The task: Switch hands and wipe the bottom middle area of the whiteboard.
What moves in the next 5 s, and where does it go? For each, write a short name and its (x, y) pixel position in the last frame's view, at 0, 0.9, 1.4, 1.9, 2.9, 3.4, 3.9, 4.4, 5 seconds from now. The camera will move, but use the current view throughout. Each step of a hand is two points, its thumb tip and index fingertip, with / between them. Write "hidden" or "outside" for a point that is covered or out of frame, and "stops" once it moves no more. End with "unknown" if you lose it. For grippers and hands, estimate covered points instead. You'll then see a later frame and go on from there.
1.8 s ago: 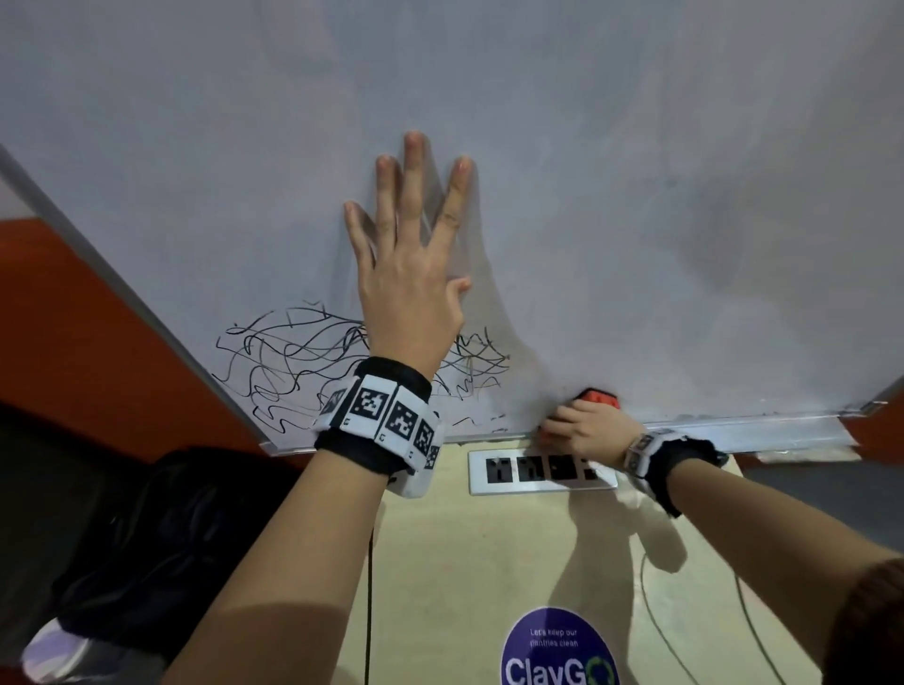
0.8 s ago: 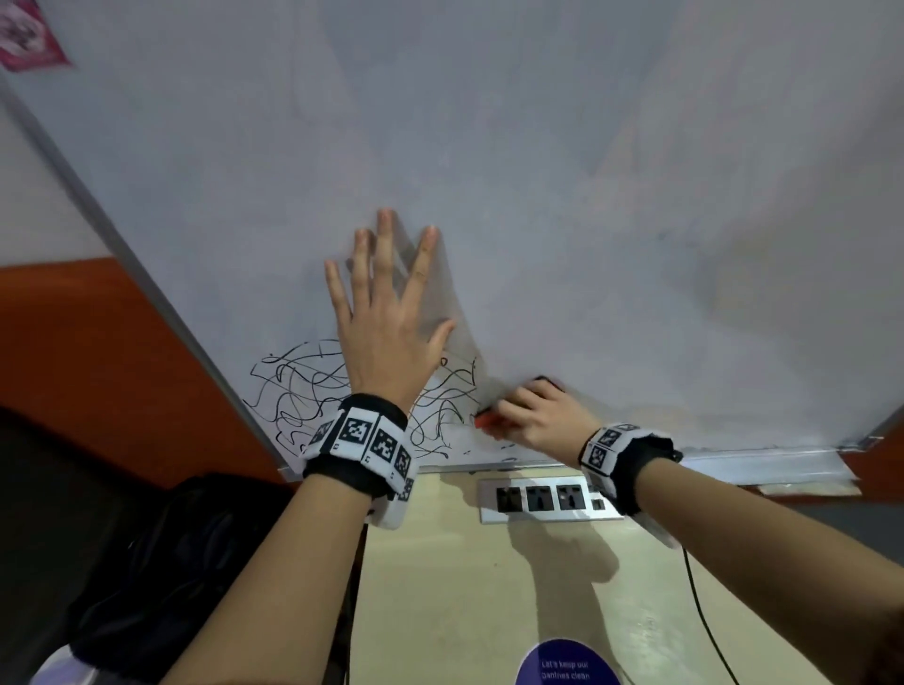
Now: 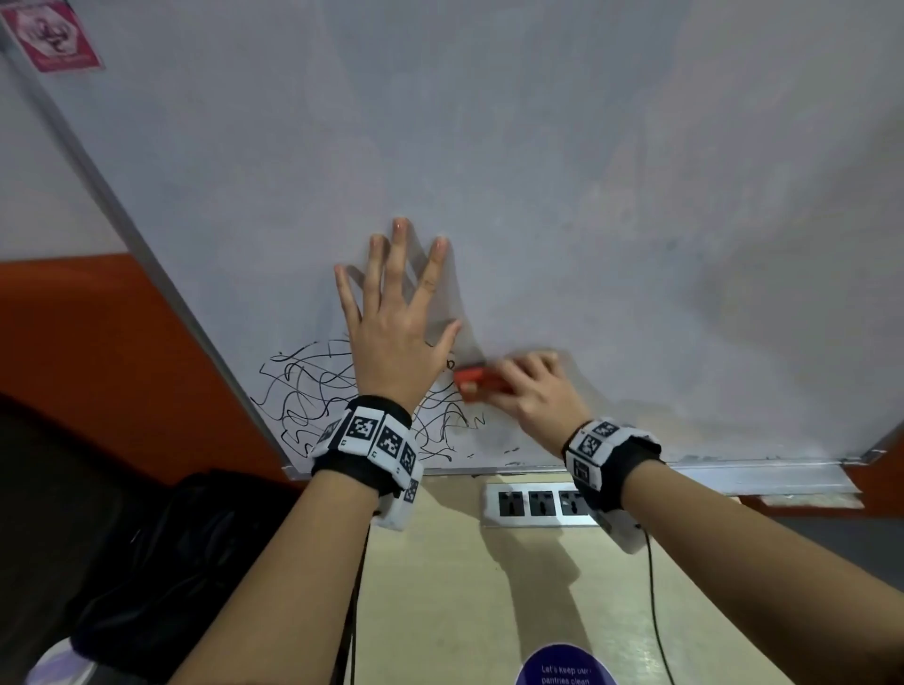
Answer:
red whiteboard eraser: (494, 379) (459, 378) (456, 377) (423, 309) (364, 359) (346, 399) (297, 396) (278, 421) (284, 428)
left hand: (454, 321)/(430, 239) (361, 318)/(313, 250) (360, 321)/(317, 255) (345, 320)/(317, 257) (210, 349)/(195, 333) (206, 354)/(207, 348) (203, 363)/(207, 357) stops
right hand: (494, 383)/(467, 382) (461, 382)/(428, 375) (476, 374)/(425, 377) (432, 317)/(393, 300) (386, 370)/(334, 360) (386, 412)/(323, 405) (314, 399)/(280, 396) (297, 421)/(294, 426) (282, 429)/(295, 431)

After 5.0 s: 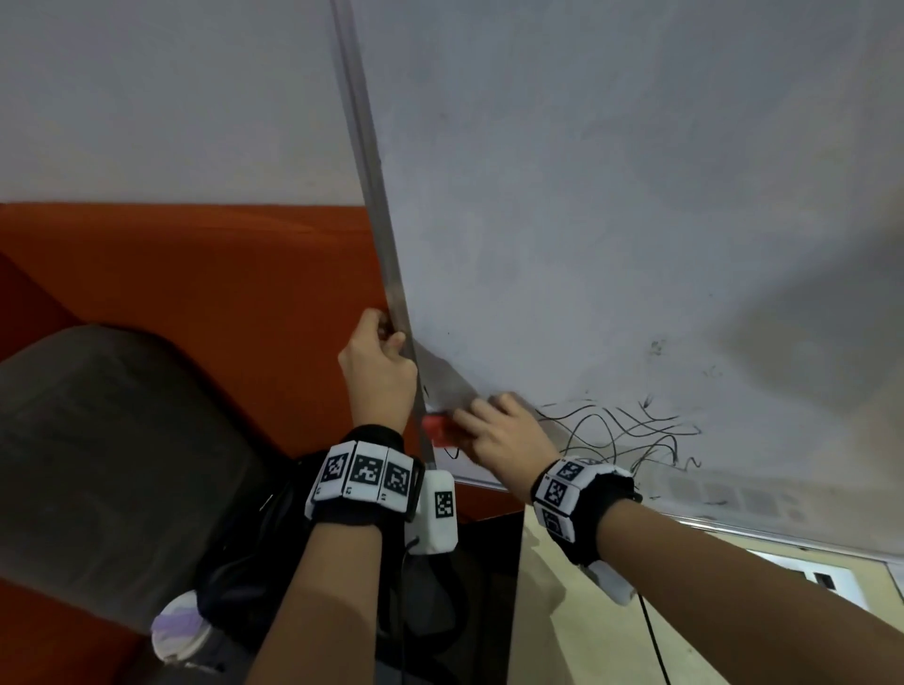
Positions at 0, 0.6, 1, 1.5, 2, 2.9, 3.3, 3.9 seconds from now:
red whiteboard eraser: (455, 428) (456, 404) (481, 463) (503, 457) (506, 416) (573, 378) (573, 420) (693, 335)
left hand: (388, 343)/(397, 335) (389, 339)/(395, 331) (387, 346)/(395, 336) (390, 348)/(397, 332) (391, 347)/(396, 333) (398, 353)/(397, 342) (403, 377)/(406, 378) (404, 382)/(412, 375)
right hand: (457, 429)/(463, 432) (457, 413)/(441, 404) (488, 475)/(490, 483) (519, 462)/(494, 457) (523, 429)/(488, 414) (598, 387)/(562, 363) (601, 428)/(549, 409) (700, 352)/(683, 322)

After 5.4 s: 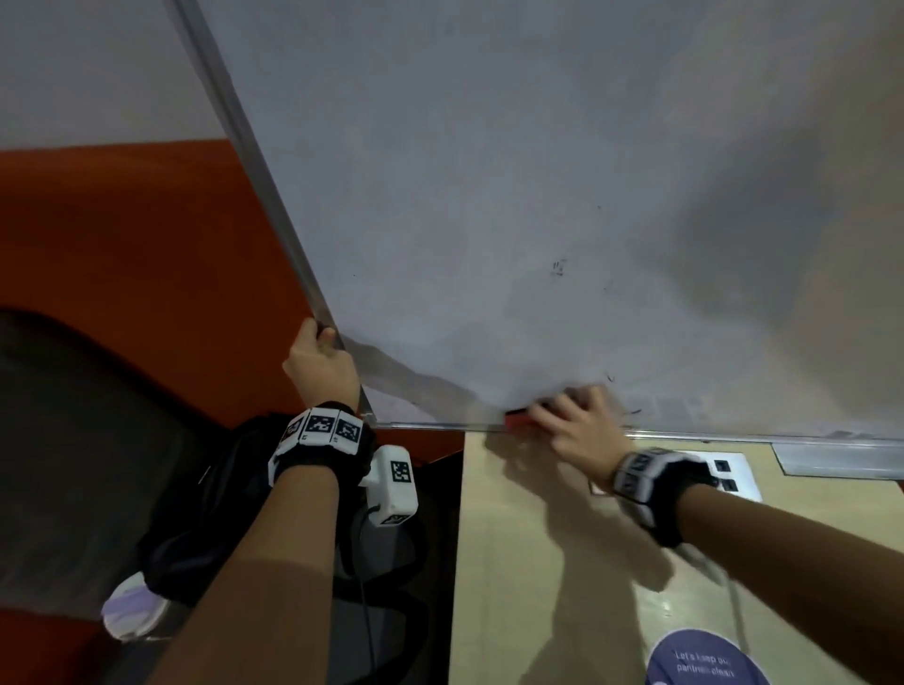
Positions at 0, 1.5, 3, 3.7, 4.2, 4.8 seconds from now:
red whiteboard eraser: (540, 418) (399, 382) (653, 345) (881, 39) (827, 217) (794, 384)
left hand: (316, 340)/(332, 333) (318, 337)/(330, 342) (589, 325)/(442, 288) (694, 267)/(495, 257) (667, 277)/(496, 259) (642, 284)/(509, 267)
right hand: (556, 433)/(546, 434) (396, 393)/(402, 396) (674, 347)/(633, 332) (867, 80)/outside (836, 231)/(829, 189) (821, 426)/(779, 388)

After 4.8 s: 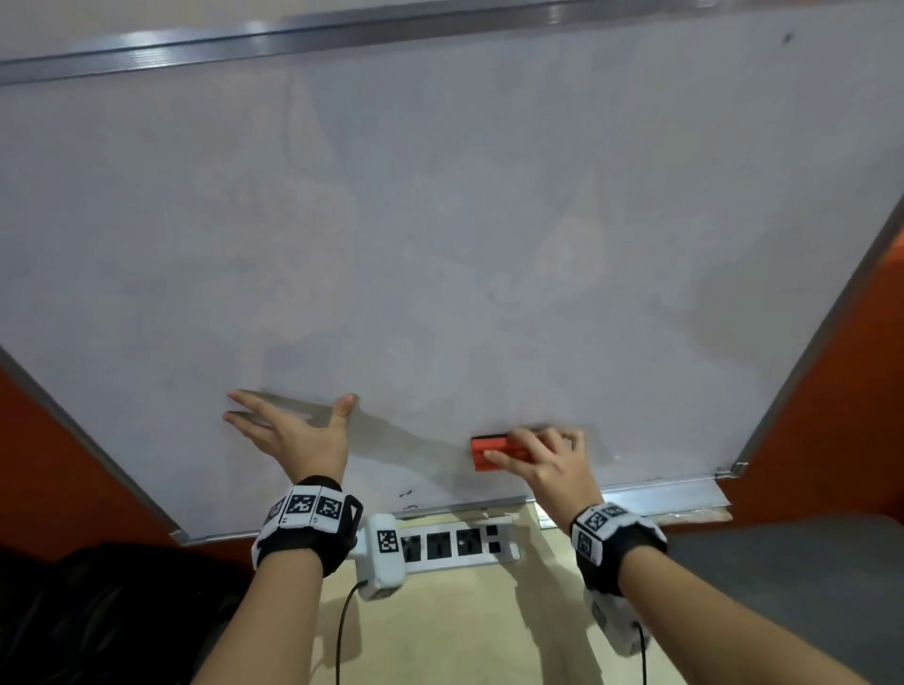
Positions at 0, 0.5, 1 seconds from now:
red whiteboard eraser: (506, 452) (585, 477) (656, 498)
left hand: (351, 393)/(237, 393) (556, 486)/(567, 457) (620, 515)/(625, 492)
right hand: (535, 483)/(488, 458) (638, 530)/(573, 479) (706, 556)/(641, 501)

